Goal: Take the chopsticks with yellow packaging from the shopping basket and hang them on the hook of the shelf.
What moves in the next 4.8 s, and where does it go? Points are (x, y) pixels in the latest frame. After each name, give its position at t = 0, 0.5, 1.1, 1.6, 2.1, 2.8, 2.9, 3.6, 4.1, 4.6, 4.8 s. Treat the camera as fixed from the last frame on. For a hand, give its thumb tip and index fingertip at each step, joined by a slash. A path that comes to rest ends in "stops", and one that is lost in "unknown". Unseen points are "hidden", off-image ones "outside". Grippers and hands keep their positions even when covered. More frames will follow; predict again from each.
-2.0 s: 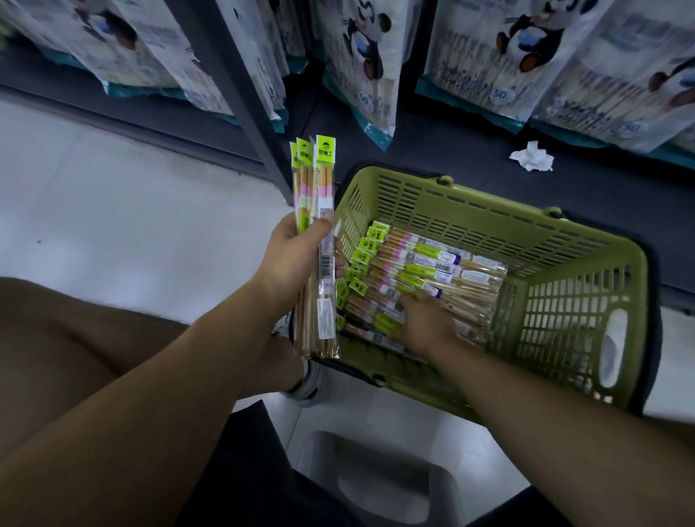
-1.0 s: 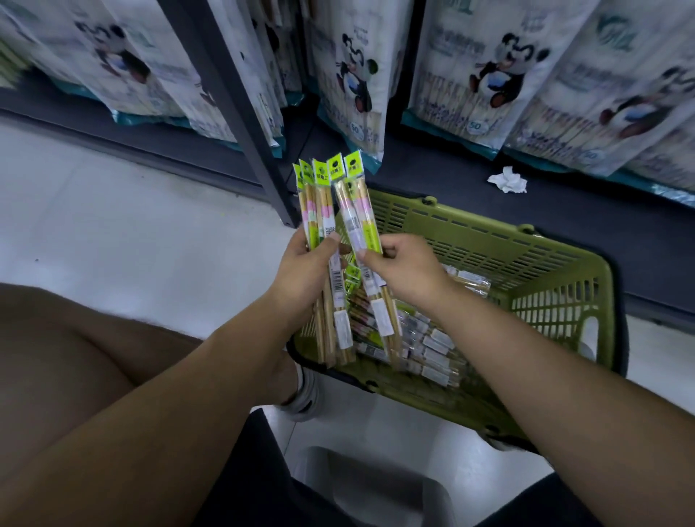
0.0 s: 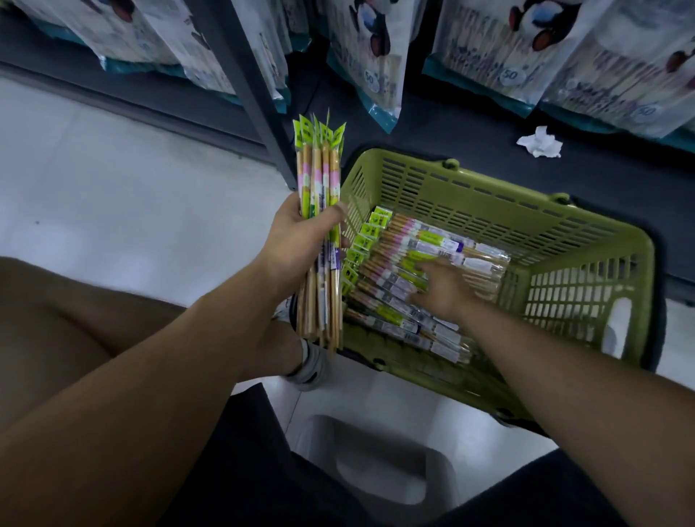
bunch of yellow-tagged chopstick packs: (320, 234) (322, 233) (352, 228) (423, 195) (542, 20) hidden hidden hidden hidden hidden hidden
pair of yellow-tagged chopstick packs: (426, 278) (422, 281) (407, 217) hidden hidden hidden hidden hidden hidden hidden hidden
left hand: (340, 207)/(332, 205) (343, 204)/(334, 202) (376, 200)/(378, 197) (461, 137)/(461, 125) outside unknown
right hand: (406, 298)/(418, 265) (427, 287)/(423, 279) (388, 213)/(391, 190) (433, 183)/(458, 181) outside unknown

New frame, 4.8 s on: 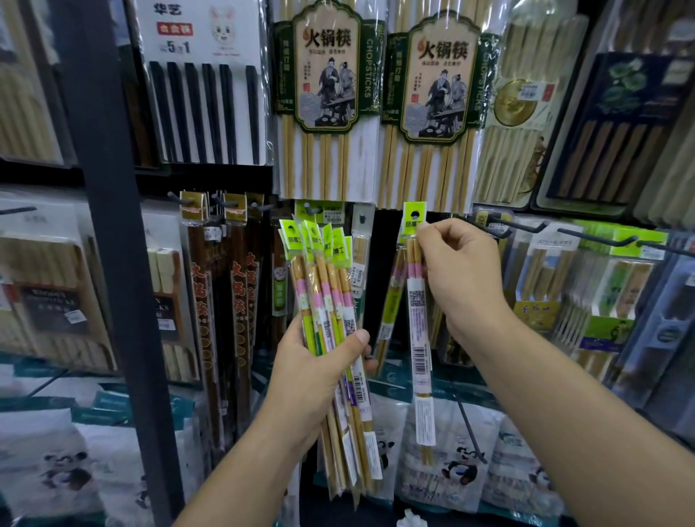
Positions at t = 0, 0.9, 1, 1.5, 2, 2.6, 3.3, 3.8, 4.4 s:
yellow-tagged chopstick pack: (419, 331) (392, 315) (392, 315) (392, 315) hidden hidden hidden hidden hidden
yellow-tagged chopstick pack: hidden (362, 342) (362, 340) (415, 340) (401, 323) (397, 324) hidden hidden hidden
yellow-tagged chopstick pack: hidden hidden hidden hidden (353, 343) (374, 330) (404, 329) (393, 329) hidden
yellow-tagged chopstick pack: hidden hidden hidden hidden hidden hidden hidden (358, 352) (403, 337)
left hand: (362, 333)/(348, 316) (365, 330)/(353, 308) (364, 330)/(351, 306) (353, 334)/(339, 313) (364, 337)/(339, 313) (365, 334)/(347, 315) (346, 327)/(342, 317) (365, 335)/(350, 311) (354, 328)/(347, 324)
right hand: (423, 225)/(416, 248) (395, 251)/(380, 285) (390, 255)/(377, 287) (420, 227)/(402, 250) (414, 240)/(414, 254) (403, 249)/(394, 270) (418, 239)/(409, 266) (355, 269)/(355, 287) (418, 236)/(405, 265)

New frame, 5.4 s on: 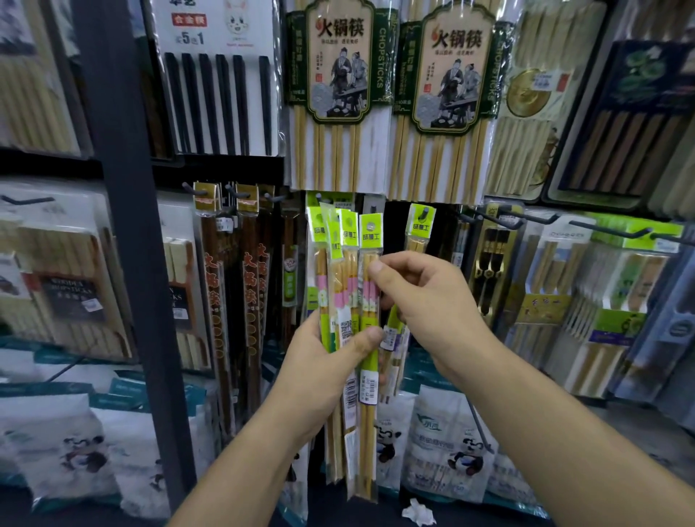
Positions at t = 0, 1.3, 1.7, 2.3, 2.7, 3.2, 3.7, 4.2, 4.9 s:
yellow-tagged chopstick pack: (369, 350) (409, 310) (412, 322) hidden hidden hidden hidden hidden hidden
yellow-tagged chopstick pack: hidden hidden (366, 344) (414, 330) (411, 326) (408, 310) hidden hidden hidden
yellow-tagged chopstick pack: hidden hidden hidden hidden hidden (364, 353) (407, 319) (413, 339) (406, 318)
left hand: (383, 328)/(370, 305) (362, 313)/(360, 303) (389, 332)/(372, 311) (363, 310)/(356, 317) (350, 312)/(356, 322) (366, 315)/(375, 326) (353, 318)/(368, 319) stops
right hand: (373, 261)/(369, 266) (419, 244)/(417, 273) (368, 261)/(373, 273) (423, 233)/(414, 258) (419, 240)/(412, 264) (378, 275)/(377, 278) (426, 228)/(421, 247) (421, 243)/(417, 266) (418, 243)/(415, 273)

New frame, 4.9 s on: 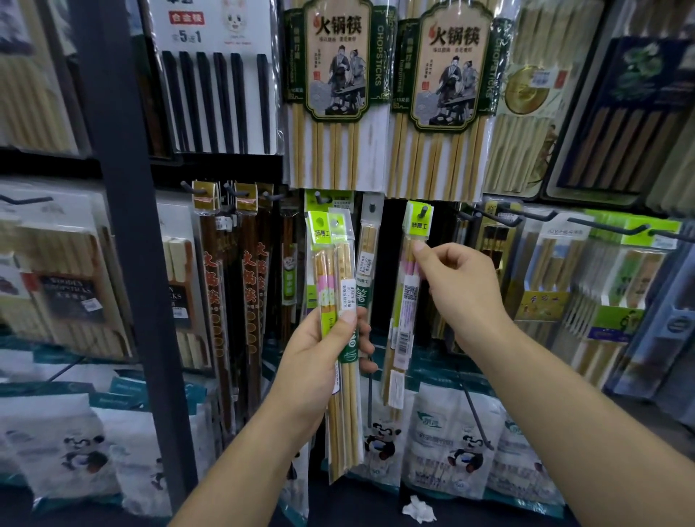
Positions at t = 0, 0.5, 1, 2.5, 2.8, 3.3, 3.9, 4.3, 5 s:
bunch of yellow-tagged chopstick packs: (338, 343) (323, 339) (294, 338) (316, 343) (322, 342) (336, 345) (353, 351) hidden hidden
white and green chopstick pack: (350, 343) (345, 341) (353, 325) (365, 292) stops
yellow-tagged chopstick pack: hidden hidden hidden (400, 320) (405, 325) (412, 305) (403, 318) hidden hidden
yellow-tagged chopstick pack: hidden hidden hidden hidden hidden (340, 342) (369, 342) (410, 330) (408, 327)
left hand: (352, 314)/(366, 312) (348, 314)/(356, 303) (309, 303)/(325, 309) (340, 311)/(354, 333) (347, 314)/(354, 332) (345, 313)/(357, 323) (375, 322)/(388, 320) (355, 314)/(378, 322) (359, 314)/(381, 322)
right hand: (417, 240)/(415, 270) (354, 257)/(349, 266) (368, 237)/(364, 254) (418, 238)/(413, 251) (421, 240)/(415, 254) (423, 248)/(419, 267) (394, 257)/(386, 276) (421, 233)/(413, 253) (424, 235)/(413, 254)

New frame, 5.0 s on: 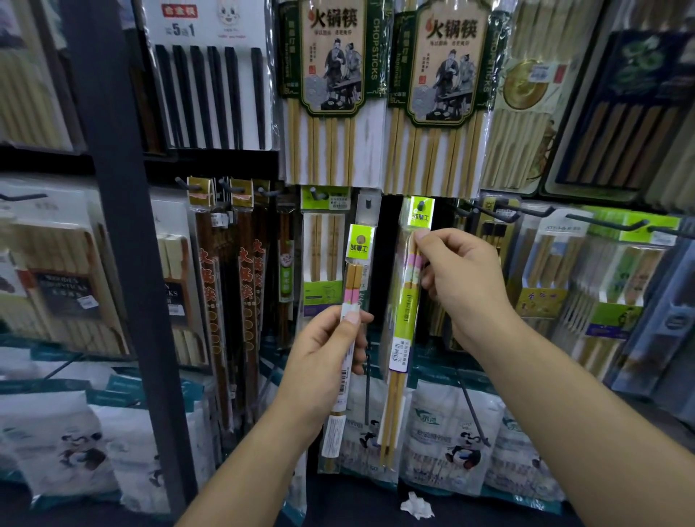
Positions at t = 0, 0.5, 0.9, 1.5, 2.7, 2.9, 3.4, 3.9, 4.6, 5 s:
yellow-tagged chopstick pack: (404, 324) (412, 297) hidden hidden hidden hidden hidden hidden hidden hidden
yellow-tagged chopstick pack: (345, 346) (347, 352) (391, 336) (402, 316) (399, 276) stops
left hand: (355, 311)/(377, 319) (354, 322)/(379, 315) (406, 323)/(418, 305) (410, 302)/(410, 306) (408, 247)/(394, 243) (419, 284)/(387, 269) (370, 239)/(347, 227) (360, 232)/(353, 230) (354, 277)/(346, 262) (292, 487)/(289, 484)
right hand: (421, 232)/(409, 250) (421, 248)/(420, 277) (417, 246)/(410, 260) (422, 216)/(419, 244) (405, 276)/(413, 244) (427, 284)/(430, 258) (359, 289)/(380, 245) (353, 277)/(378, 242) (365, 312)/(383, 272) outside

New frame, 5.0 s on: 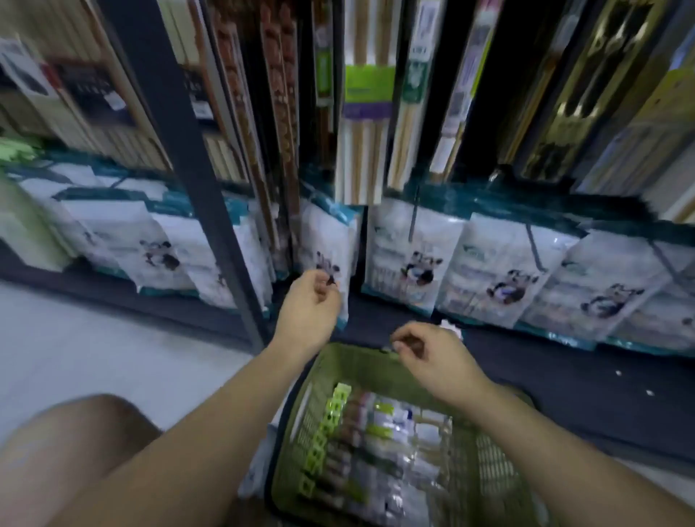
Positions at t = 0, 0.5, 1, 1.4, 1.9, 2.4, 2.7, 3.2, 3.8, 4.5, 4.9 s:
small bunch of yellow-tagged chopstick packs: hidden (369, 469) (366, 484) (378, 464) (331, 434) (301, 413) (306, 413) stops
pair of yellow-tagged chopstick packs: hidden (365, 504) (365, 504) (365, 504) (365, 504) (364, 503) (365, 507) (369, 502) (373, 505) (351, 412) (316, 422)
left hand: (333, 286)/(331, 285) (310, 406)/(297, 415) (310, 405)/(300, 412) (314, 412)/(297, 411) (329, 399)/(334, 402) (306, 379)/(311, 386) (311, 380)/(317, 388) (311, 380)/(317, 386) (310, 386)/(313, 392) (320, 376)/(323, 387) (315, 381)/(315, 387)
right hand: (395, 343)/(391, 341) (370, 485)/(375, 475) (362, 494)/(370, 477) (372, 473)/(376, 471) (324, 435)/(326, 442) (364, 517)/(369, 491) (370, 517)/(373, 497) (372, 511)/(376, 502) (376, 509)/(381, 501) (345, 425)/(355, 417) (368, 425)/(369, 423)

